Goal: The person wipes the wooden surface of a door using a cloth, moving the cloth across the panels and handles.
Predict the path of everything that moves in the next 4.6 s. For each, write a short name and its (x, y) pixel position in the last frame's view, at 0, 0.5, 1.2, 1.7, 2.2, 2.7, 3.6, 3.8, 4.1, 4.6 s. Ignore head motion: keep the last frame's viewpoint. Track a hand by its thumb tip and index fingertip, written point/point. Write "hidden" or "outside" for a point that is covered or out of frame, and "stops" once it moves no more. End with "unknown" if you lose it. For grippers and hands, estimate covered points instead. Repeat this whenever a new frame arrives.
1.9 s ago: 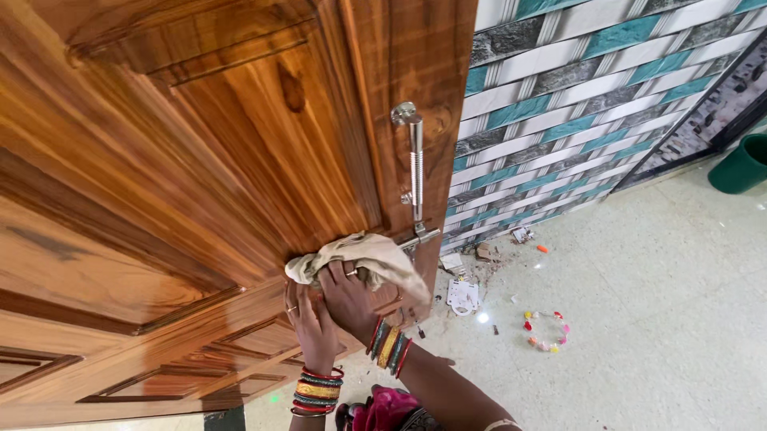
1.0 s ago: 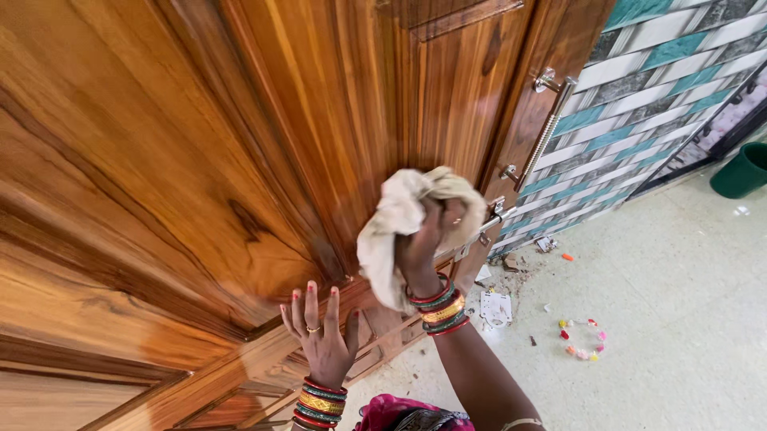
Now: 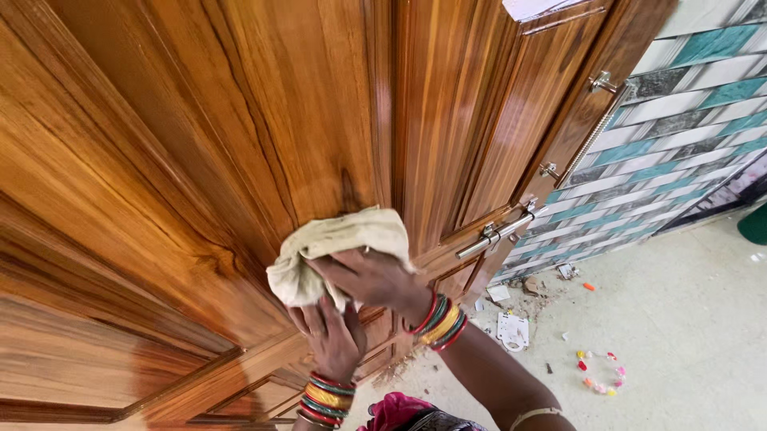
cream cleaning cloth: (338, 248) (326, 283) (241, 283) (228, 346) (199, 303) outside outside (240, 396) (219, 384) (336, 316)
left hand: (351, 304)/(319, 288) (308, 298)/(295, 284) (264, 304)/(209, 290) (229, 366)/(203, 339) (195, 333)/(190, 308) outside outside/(160, 419) (214, 429)/(215, 404) (204, 403)/(191, 382) (285, 363)/(288, 345)
right hand: (331, 269)/(317, 251) (316, 312)/(312, 301) (254, 311)/(245, 299) (213, 367)/(207, 345) (201, 312)/(199, 292) outside outside/(132, 430) (239, 389)/(234, 374) (196, 406)/(195, 395) (340, 317)/(351, 305)

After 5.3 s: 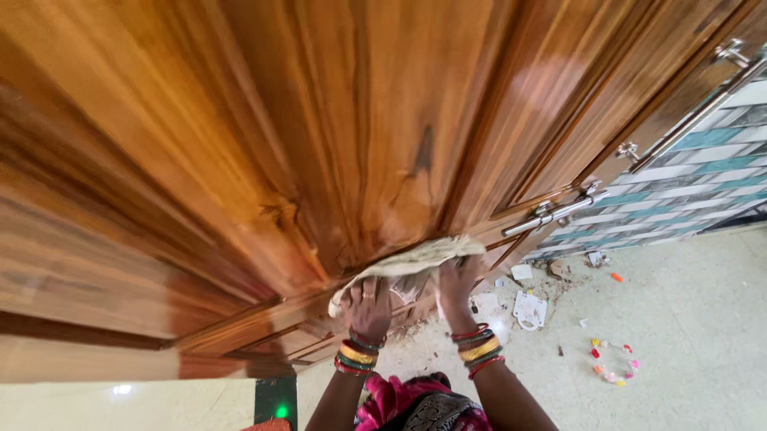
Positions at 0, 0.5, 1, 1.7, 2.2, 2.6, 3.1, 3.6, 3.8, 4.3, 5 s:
cream cleaning cloth: (407, 263) (446, 254) (464, 255) (403, 294) (375, 302) (314, 334) (304, 333) (295, 341) (355, 306) (347, 296) (418, 234)
left hand: (379, 289)/(380, 277) (439, 274)/(424, 266) (467, 256)/(465, 251) (383, 294)/(381, 287) (329, 312)/(319, 311) (291, 339)/(290, 335) (281, 336)/(292, 333) (284, 339)/(291, 322) (333, 314)/(343, 305) (330, 309)/(319, 297) (418, 245)/(388, 231)
right hand: (438, 261)/(450, 245) (467, 254)/(470, 245) (491, 253)/(494, 243) (429, 277)/(433, 273) (396, 285)/(396, 279) (307, 322)/(310, 313) (323, 323)/(318, 318) (302, 324)/(297, 314) (362, 310)/(368, 300) (364, 287)/(374, 276) (429, 245)/(428, 221)

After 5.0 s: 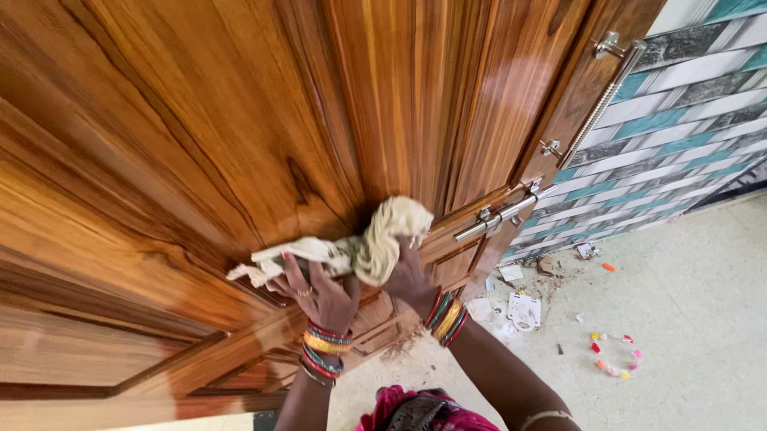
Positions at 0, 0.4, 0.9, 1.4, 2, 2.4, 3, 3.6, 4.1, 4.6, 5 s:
cream cleaning cloth: (354, 249) (362, 252) (324, 175) (181, 158) (407, 212) (439, 79) (471, 86) (521, 143) (537, 137) (615, 85) (536, 187)
left hand: (353, 261)/(319, 250) (376, 274)/(362, 248) (325, 218)/(270, 193) (209, 194)/(121, 171) (400, 238)/(400, 209) (429, 142)/(416, 104) (442, 124)/(433, 92) (511, 162)/(527, 131) (531, 172)/(547, 142) (591, 142)/(607, 110) (509, 224)/(507, 210)
right hand: (370, 258)/(365, 235) (366, 296)/(361, 253) (351, 190)/(353, 156) (222, 214)/(186, 184) (404, 228)/(408, 201) (448, 124)/(454, 92) (475, 124)/(474, 91) (512, 161)/(521, 137) (518, 177)/(529, 154) (611, 125)/(614, 102) (521, 212)/(528, 187)

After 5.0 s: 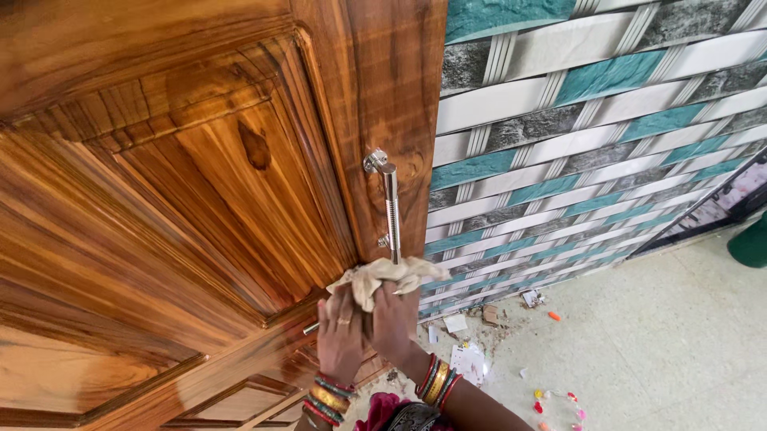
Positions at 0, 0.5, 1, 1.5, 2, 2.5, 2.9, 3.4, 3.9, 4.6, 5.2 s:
cream cleaning cloth: (386, 277) (397, 277) (319, 302) (296, 283) (231, 213) (320, 262) (306, 182) (83, 353) (169, 392) outside outside
left hand: (361, 316)/(358, 302) (380, 315)/(378, 298) (321, 342)/(311, 326) (299, 333)/(285, 311) (277, 258)/(238, 227) (307, 295)/(307, 271) (273, 253)/(276, 226) (111, 371)/(59, 352) (185, 419)/(168, 394) outside outside
right hand: (365, 306)/(372, 279) (382, 290)/(388, 266) (321, 332)/(319, 318) (314, 290)/(307, 271) (246, 240)/(229, 216) (310, 271)/(304, 245) (291, 220)/(290, 194) (161, 343)/(143, 320) (123, 422)/(127, 387) outside outside/(90, 428)

